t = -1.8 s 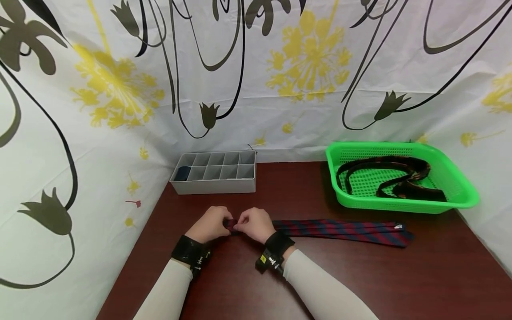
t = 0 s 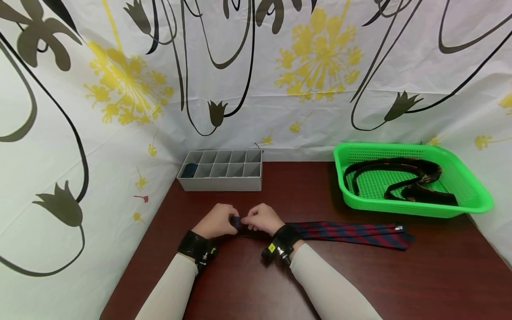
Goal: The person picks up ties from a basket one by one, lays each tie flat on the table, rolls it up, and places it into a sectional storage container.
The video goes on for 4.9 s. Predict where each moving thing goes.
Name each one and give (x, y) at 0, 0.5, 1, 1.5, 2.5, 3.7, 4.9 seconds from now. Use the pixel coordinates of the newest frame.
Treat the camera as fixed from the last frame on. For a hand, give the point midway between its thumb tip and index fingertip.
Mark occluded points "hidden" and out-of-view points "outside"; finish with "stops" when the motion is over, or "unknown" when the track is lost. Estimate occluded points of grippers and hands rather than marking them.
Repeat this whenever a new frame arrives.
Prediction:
red and navy striped tie: (317, 230) (317, 230) (318, 231) (318, 232) (327, 231) (329, 232) (335, 232)
left hand: (239, 229) (240, 229) (243, 230) (243, 232) (253, 229) (257, 228) (272, 228)
right hand: (246, 226) (247, 226) (250, 229) (252, 229) (261, 227) (265, 226) (277, 228)

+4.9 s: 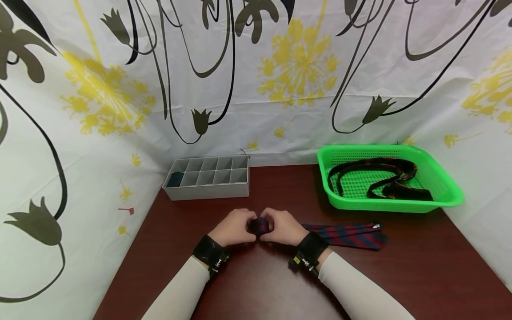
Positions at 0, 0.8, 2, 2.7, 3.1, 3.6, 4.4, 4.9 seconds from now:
red and navy striped tie: (322, 233) (272, 227) (282, 232) (281, 228) stops
left hand: (260, 233) (272, 233) (280, 237) stops
right hand: (265, 232) (281, 232) (293, 239) (291, 235) (293, 230) (291, 230) (288, 231) (288, 235)

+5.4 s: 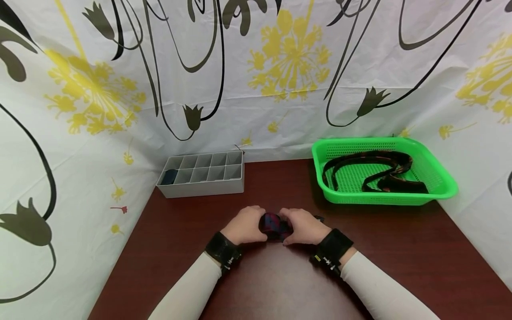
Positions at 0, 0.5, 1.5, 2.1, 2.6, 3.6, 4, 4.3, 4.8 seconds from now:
red and navy striped tie: (274, 225) (276, 223) (277, 223) (275, 223) (277, 223) (274, 218) (270, 213) stops
left hand: (269, 229) (273, 230) (273, 229) (273, 229) (277, 230) (278, 216) (272, 210) stops
right hand: (282, 234) (282, 231) (285, 229) (283, 229) (285, 232) (283, 224) (282, 213) stops

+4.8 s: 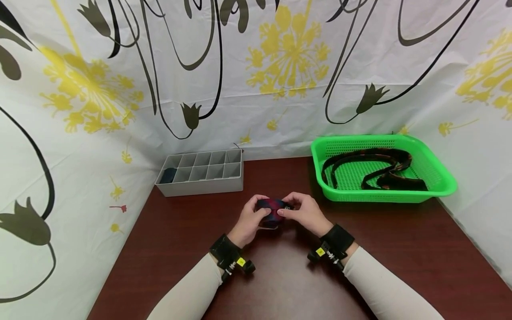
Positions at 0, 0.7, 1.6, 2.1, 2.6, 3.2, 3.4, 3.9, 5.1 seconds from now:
red and navy striped tie: (272, 212) (271, 210) (178, 171) (180, 170) (179, 165) (184, 170) stops
left hand: (272, 205) (274, 204) (173, 165) (178, 164) (178, 160) (182, 164) (181, 164) (179, 165) (185, 171)

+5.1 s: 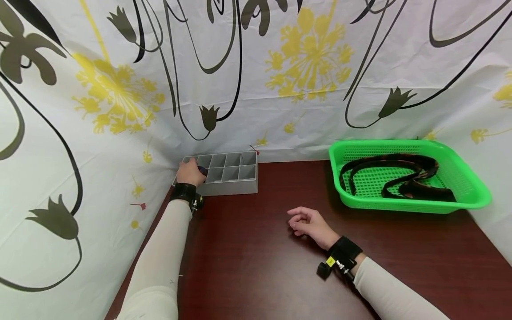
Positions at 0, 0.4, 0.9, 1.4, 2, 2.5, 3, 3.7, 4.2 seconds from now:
dark tie with orange flowers: (412, 162) (412, 162) (412, 162) (412, 162) (412, 162) (415, 164) (417, 165) (411, 165) (382, 171)
left hand: (202, 171) (202, 172) (196, 174) (245, 200) (314, 207) (359, 191) (369, 196) (358, 171) (328, 186)
right hand: (293, 220) (293, 220) (293, 221) (301, 231) (405, 171) (402, 189) (399, 190) (400, 189) (404, 189)

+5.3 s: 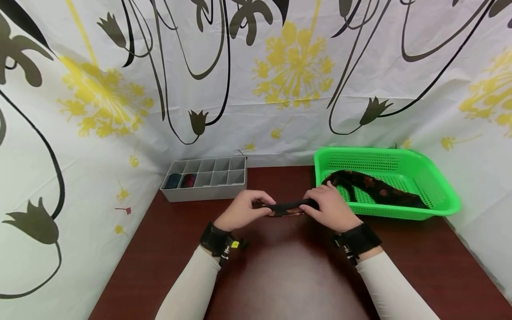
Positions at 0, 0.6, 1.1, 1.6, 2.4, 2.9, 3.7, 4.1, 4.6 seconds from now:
dark tie with orange flowers: (334, 180) (304, 196) (284, 196) (263, 198) (246, 236) (241, 236) (249, 225) (251, 230) (255, 228)
left hand: (277, 209) (239, 197) (210, 204) (183, 206) (168, 223) (167, 222) (158, 217) (149, 220) (159, 216)
right hand: (306, 208) (328, 198) (344, 193) (327, 201) (304, 250) (300, 254) (320, 242) (335, 238) (341, 235)

